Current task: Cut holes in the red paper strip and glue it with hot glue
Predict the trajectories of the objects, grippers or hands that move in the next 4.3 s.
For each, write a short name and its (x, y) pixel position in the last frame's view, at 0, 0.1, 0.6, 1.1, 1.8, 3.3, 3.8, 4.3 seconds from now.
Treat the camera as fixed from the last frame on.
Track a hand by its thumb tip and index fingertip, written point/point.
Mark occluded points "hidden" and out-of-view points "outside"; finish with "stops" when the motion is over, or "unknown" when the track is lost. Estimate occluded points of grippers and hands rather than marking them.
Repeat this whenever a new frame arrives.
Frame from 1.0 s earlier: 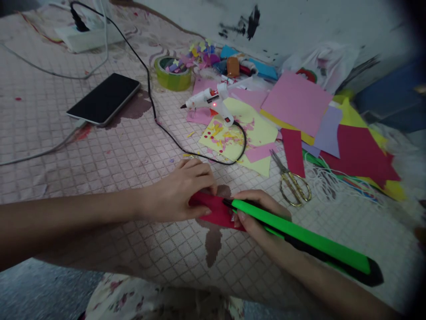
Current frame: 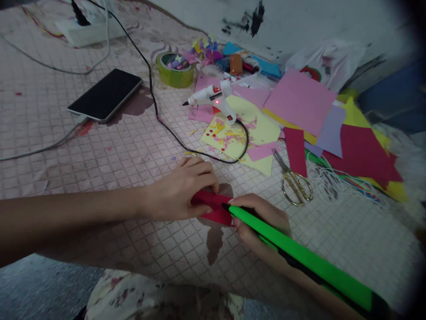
green and black utility knife: (306, 261) (305, 264) (307, 254) (304, 254) (304, 250) (303, 245) (312, 243) (308, 253)
left hand: (210, 206)/(215, 197) (210, 206)/(216, 196) (210, 206)/(214, 197) (210, 207)/(215, 196) (210, 207)/(214, 197) (211, 208)/(214, 196) (213, 217)/(215, 197) (215, 215)/(216, 197)

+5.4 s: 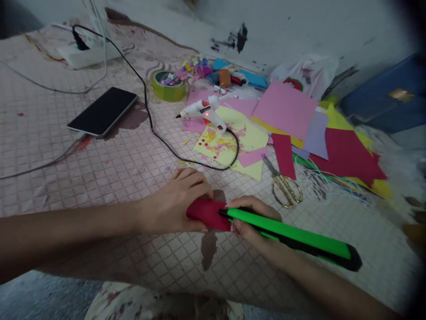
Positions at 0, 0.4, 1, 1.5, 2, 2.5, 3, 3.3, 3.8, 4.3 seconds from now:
red paper strip with holes: (214, 215) (214, 215) (224, 228) (226, 223) (227, 248) (221, 230) (218, 229) (219, 228) (219, 224) (219, 223)
green and black utility knife: (292, 236) (295, 237) (307, 226) (311, 212) (278, 200) (329, 210) (310, 219) (305, 221) (291, 222) (297, 228)
left hand: (210, 232)/(212, 202) (209, 231)/(211, 203) (209, 240)/(212, 215) (211, 227)/(209, 224) (211, 243)/(209, 241) (210, 220)/(216, 213) (209, 245)/(215, 216) (206, 241)/(218, 218) (206, 234)/(214, 210) (209, 229)/(208, 207)
right hand: (233, 216)/(228, 211) (236, 215)/(230, 210) (248, 204)/(245, 196) (260, 194)/(259, 186) (258, 196)/(252, 190) (271, 187)/(271, 177) (259, 205)/(256, 195) (255, 210)/(248, 200) (238, 214)/(233, 205) (237, 213)/(231, 203)

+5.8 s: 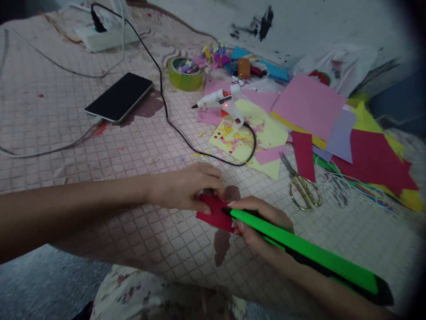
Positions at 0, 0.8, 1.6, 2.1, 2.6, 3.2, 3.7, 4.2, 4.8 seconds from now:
green and black utility knife: (308, 253) (307, 255) (311, 255) (307, 260) (307, 260) (303, 263) (308, 262) (306, 264) (310, 259)

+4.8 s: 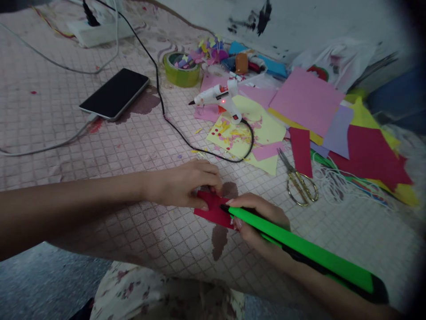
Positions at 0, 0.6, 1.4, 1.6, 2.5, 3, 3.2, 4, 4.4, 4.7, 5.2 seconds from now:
red paper strip with holes: (217, 212) (216, 212) (217, 212) (217, 212) (217, 212) (217, 212) (217, 212) (225, 214) (227, 214) (231, 212) (227, 197)
green and black utility knife: (305, 252) (302, 256) (304, 252) (304, 254) (306, 252) (304, 260) (307, 253) (320, 239) (323, 236) (333, 236) (310, 218)
left hand: (210, 203)/(219, 202) (210, 203)/(219, 201) (210, 203)/(219, 201) (210, 203)/(219, 201) (211, 202)/(219, 201) (209, 202)/(218, 201) (209, 202)/(218, 200) (204, 223)/(214, 200) (205, 222)/(212, 200) (208, 218)/(213, 200) (216, 206)/(217, 192)
right hand: (238, 216)/(230, 208) (236, 219)/(228, 210) (237, 214)/(229, 209) (238, 215)/(229, 210) (239, 218)/(230, 209) (237, 220)/(226, 212) (240, 217)/(231, 208) (251, 210)/(245, 202) (255, 206)/(248, 198) (260, 204)/(253, 196) (251, 200)/(246, 191)

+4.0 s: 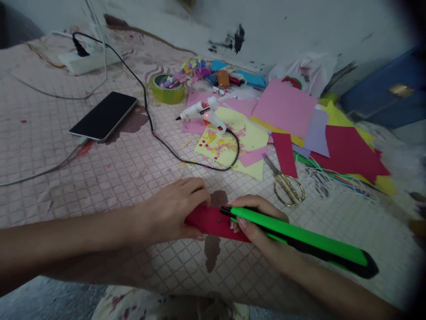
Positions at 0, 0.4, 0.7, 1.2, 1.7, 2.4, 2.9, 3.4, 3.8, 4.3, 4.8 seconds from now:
red paper strip with holes: (218, 223) (219, 223) (223, 221) (218, 206) (229, 217) (234, 207) stops
green and black utility knife: (300, 239) (303, 236) (312, 236) (293, 219) (295, 206) (326, 277) (318, 280) (316, 272) (317, 272) (317, 273) (320, 275)
left hand: (198, 235)/(205, 211) (199, 233)/(204, 211) (201, 229)/(204, 210) (207, 217)/(207, 202) (210, 256)/(213, 270) (214, 284)/(232, 265) (218, 275)/(227, 267) stops
right hand: (239, 217)/(232, 210) (243, 213)/(234, 206) (247, 210)/(240, 203) (240, 207)/(235, 199) (247, 195)/(242, 189) (255, 236)/(246, 227) (248, 238)/(238, 226) stops

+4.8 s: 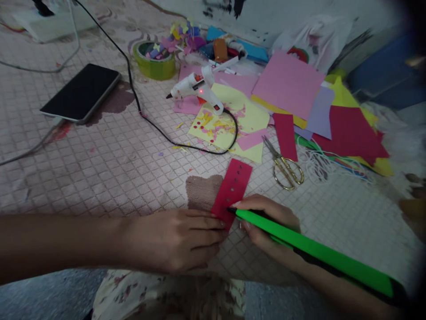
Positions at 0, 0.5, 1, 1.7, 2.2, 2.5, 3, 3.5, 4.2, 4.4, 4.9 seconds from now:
green and black utility knife: (317, 254) (315, 254) (313, 259) (316, 259) (316, 260) (316, 261) (314, 269) (317, 261) (320, 258) (319, 259) (316, 262)

